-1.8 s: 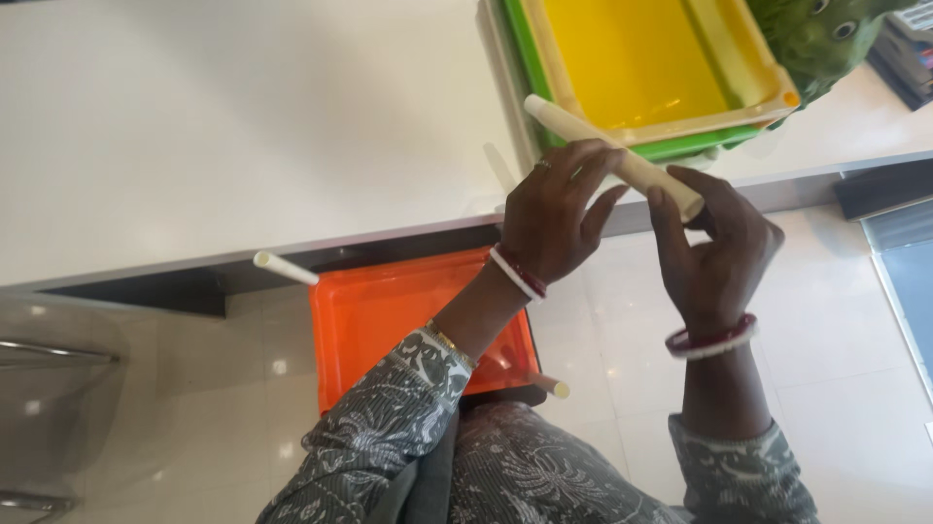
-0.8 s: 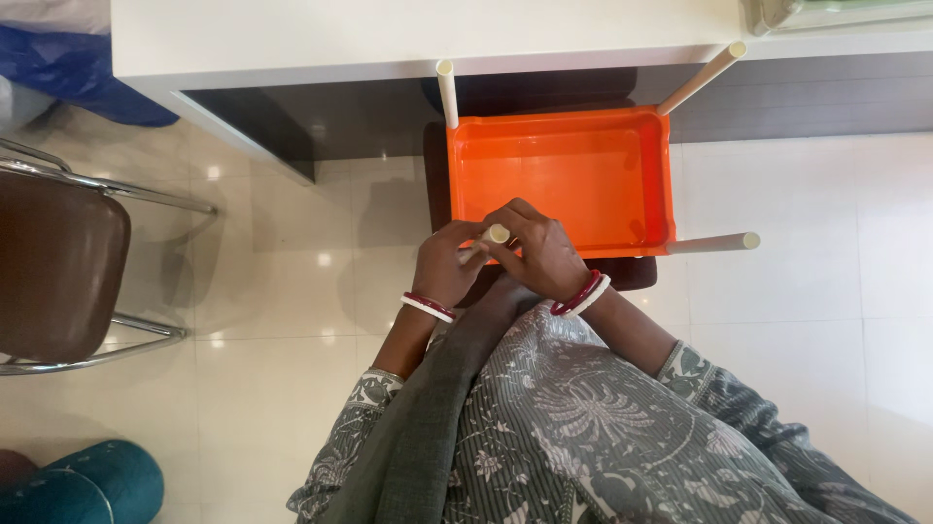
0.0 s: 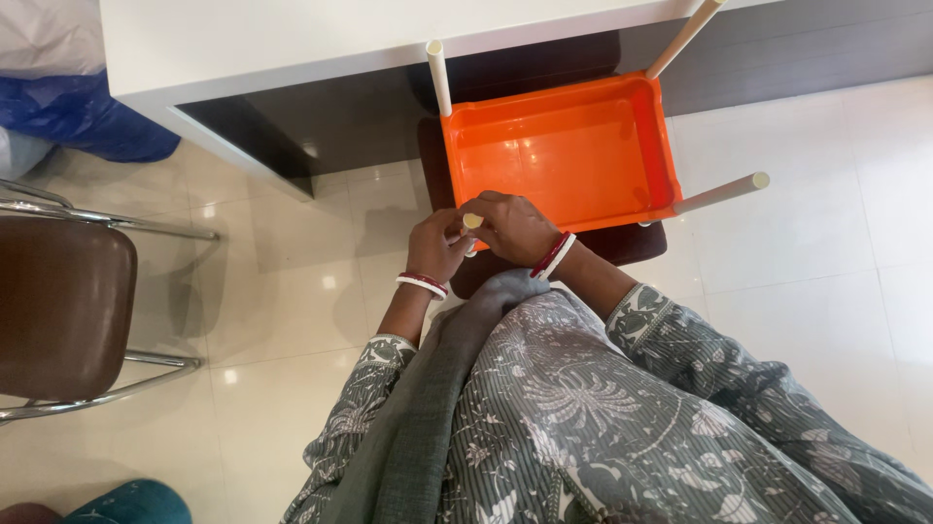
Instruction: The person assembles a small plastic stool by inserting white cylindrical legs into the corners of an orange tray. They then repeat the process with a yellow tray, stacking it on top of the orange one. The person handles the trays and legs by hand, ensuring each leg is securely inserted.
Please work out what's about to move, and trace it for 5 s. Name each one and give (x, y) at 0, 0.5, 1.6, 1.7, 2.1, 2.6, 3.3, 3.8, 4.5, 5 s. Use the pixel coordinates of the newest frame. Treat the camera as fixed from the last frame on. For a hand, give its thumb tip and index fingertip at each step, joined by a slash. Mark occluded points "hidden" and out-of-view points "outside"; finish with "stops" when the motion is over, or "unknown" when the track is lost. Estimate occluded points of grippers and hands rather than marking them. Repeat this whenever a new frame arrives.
left hand: (475, 238)/(467, 218) (480, 234)/(475, 218) (481, 234)/(473, 212) (480, 236)/(468, 208) (481, 232)/(469, 215) (485, 243)/(467, 206) (484, 252)/(475, 200) (482, 248)/(473, 203) (483, 245)/(475, 204) (483, 239)/(472, 224)
right hand: (471, 235)/(464, 215) (476, 234)/(470, 215) (473, 235)/(466, 214) (474, 235)/(475, 213) (474, 233)/(476, 204) (479, 238)/(466, 214) (478, 241)/(477, 224) (481, 243)/(472, 223) (475, 244)/(468, 226) (597, 197)/(607, 172)

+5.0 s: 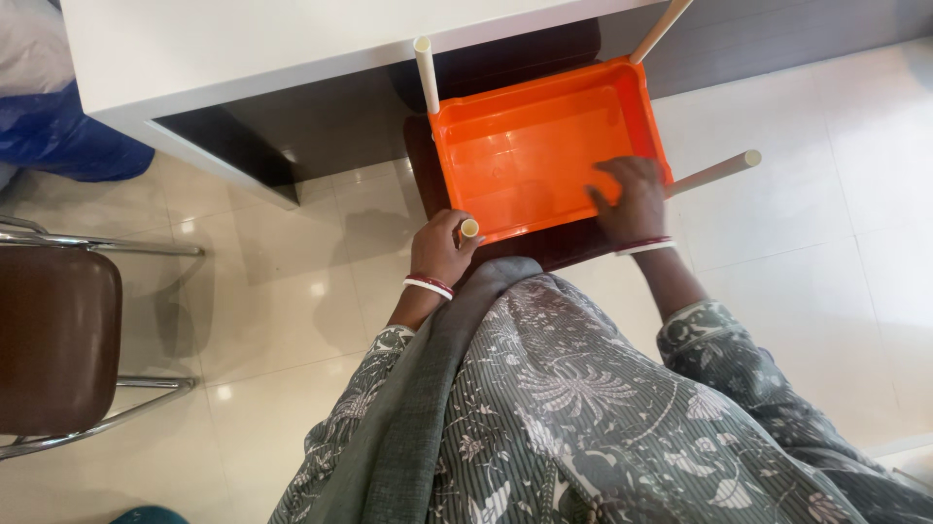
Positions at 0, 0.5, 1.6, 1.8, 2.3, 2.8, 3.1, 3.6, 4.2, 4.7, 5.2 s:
left hand: (478, 238)/(468, 223) (465, 235)/(451, 222) (552, 98)/(534, 69) outside outside outside outside outside outside outside outside
right hand: (590, 192)/(600, 166) (714, 165)/(734, 155) (825, 7)/outside outside outside outside outside outside outside outside outside

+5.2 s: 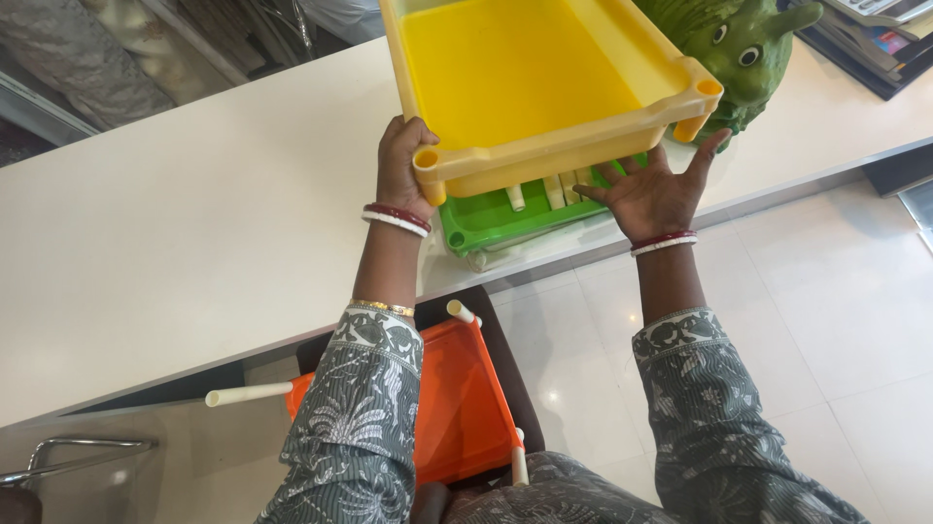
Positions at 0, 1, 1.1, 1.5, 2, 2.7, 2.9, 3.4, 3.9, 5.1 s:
yellow plastic tray: (528, 61) (526, 106) (512, 120) (425, 217) (267, 398) outside outside (337, 509) (361, 481) (368, 470)
left hand: (427, 133)/(418, 131) (421, 203)/(432, 157) (395, 235)/(410, 185) (323, 347)/(332, 286) (335, 487)/(274, 422) outside outside outside outside outside
right hand: (730, 144)/(636, 122) (743, 60)/(644, 76) (691, 42)/(623, 51) (614, 113)/(543, 131) (517, 402)/(509, 327) (513, 471)/(496, 414) (512, 445)/(492, 398) (507, 371)/(495, 344) (526, 347)/(518, 325) (528, 339)/(521, 327)

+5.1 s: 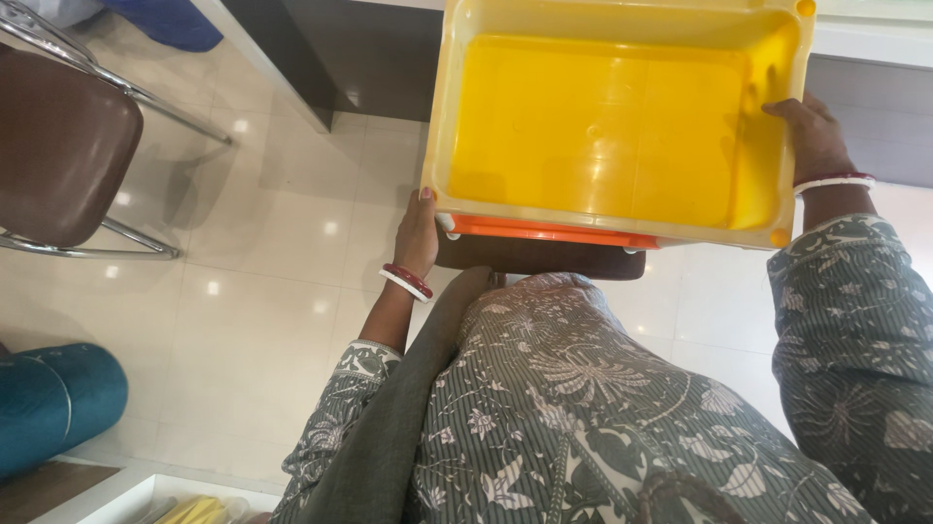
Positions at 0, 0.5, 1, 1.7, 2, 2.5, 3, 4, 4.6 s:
white cylindrical leg: (443, 221) (452, 216) (468, 217) hidden hidden hidden hidden hidden hidden
yellow plastic tray: (612, 119) (603, 111) (610, 112) (600, 113) (601, 116) (597, 119) (595, 123) (585, 129) (611, 152)
left hand: (422, 192)/(436, 197) (428, 189)/(442, 197) (438, 195)/(453, 197) (435, 194)/(449, 198) (436, 195)/(450, 202) (434, 198)/(449, 201) (435, 199)/(449, 201) (420, 205)/(423, 200) (460, 146)/(452, 121)
right hand: (775, 108)/(764, 99) (804, 99)/(776, 98) (780, 175)/(769, 164) (775, 160)/(758, 151) (774, 167)/(757, 158) (771, 163)/(751, 159) (770, 162)/(751, 157) (714, 180)/(766, 147) (485, 65)/(494, 34)

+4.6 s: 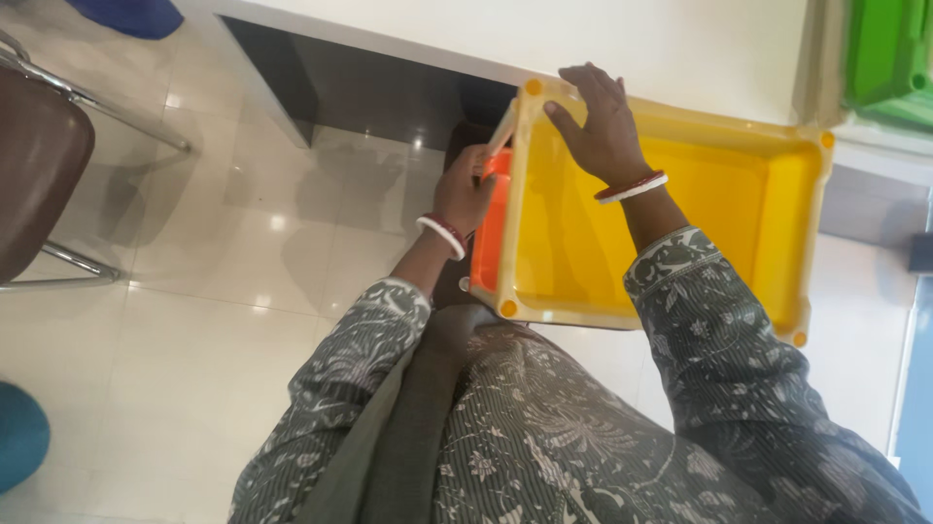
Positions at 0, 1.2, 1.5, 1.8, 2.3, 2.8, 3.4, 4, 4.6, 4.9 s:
yellow plastic tray: (659, 215) (629, 217) (646, 213) (622, 228) (590, 211) (657, 227) (666, 226) (681, 196) (666, 196) (663, 186)
left hand: (494, 177)/(488, 150) (508, 142)/(512, 114) (508, 152)/(504, 117) (519, 158)/(496, 97) (634, 167)/(649, 104) (741, 166)/(774, 153) (735, 167)/(764, 153) (729, 322)/(747, 286) (715, 331)/(753, 307) (716, 321)/(744, 282)
right hand: (551, 109)/(564, 78) (542, 118)/(552, 111) (683, 174)/(699, 167) (763, 201)/(781, 197) (767, 185)/(753, 168) (718, 182)/(725, 165) (713, 189)/(720, 164) (696, 336)/(698, 307) (686, 324)/(704, 303) (688, 316)/(698, 301)

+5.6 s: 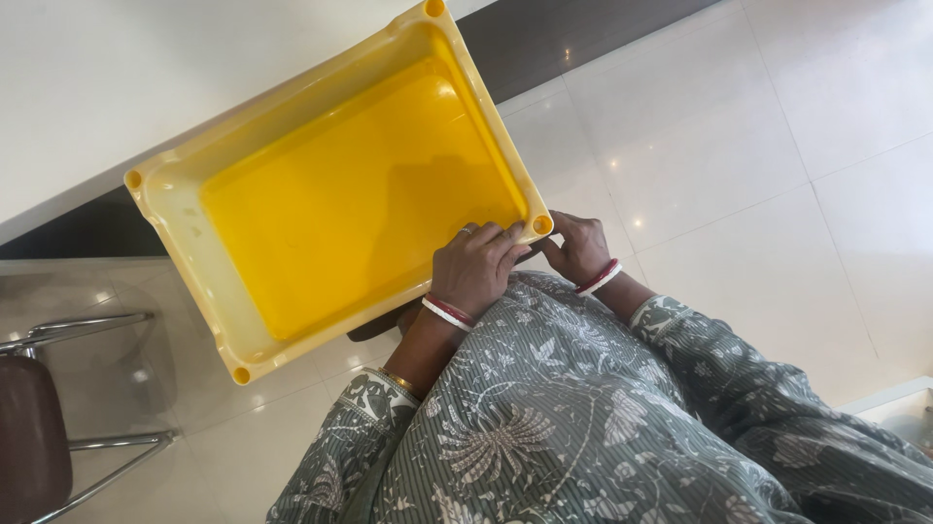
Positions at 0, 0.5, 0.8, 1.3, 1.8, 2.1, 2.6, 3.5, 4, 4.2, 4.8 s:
right hand: (540, 237)/(534, 215) (537, 232)/(530, 212) (540, 236)/(526, 215) (537, 236)/(526, 216) (532, 238)/(524, 217) (538, 231)/(530, 221) (545, 236)/(528, 221) (536, 235)/(528, 219) (539, 234)/(528, 217) (537, 240)/(527, 220) (541, 183)/(525, 163)

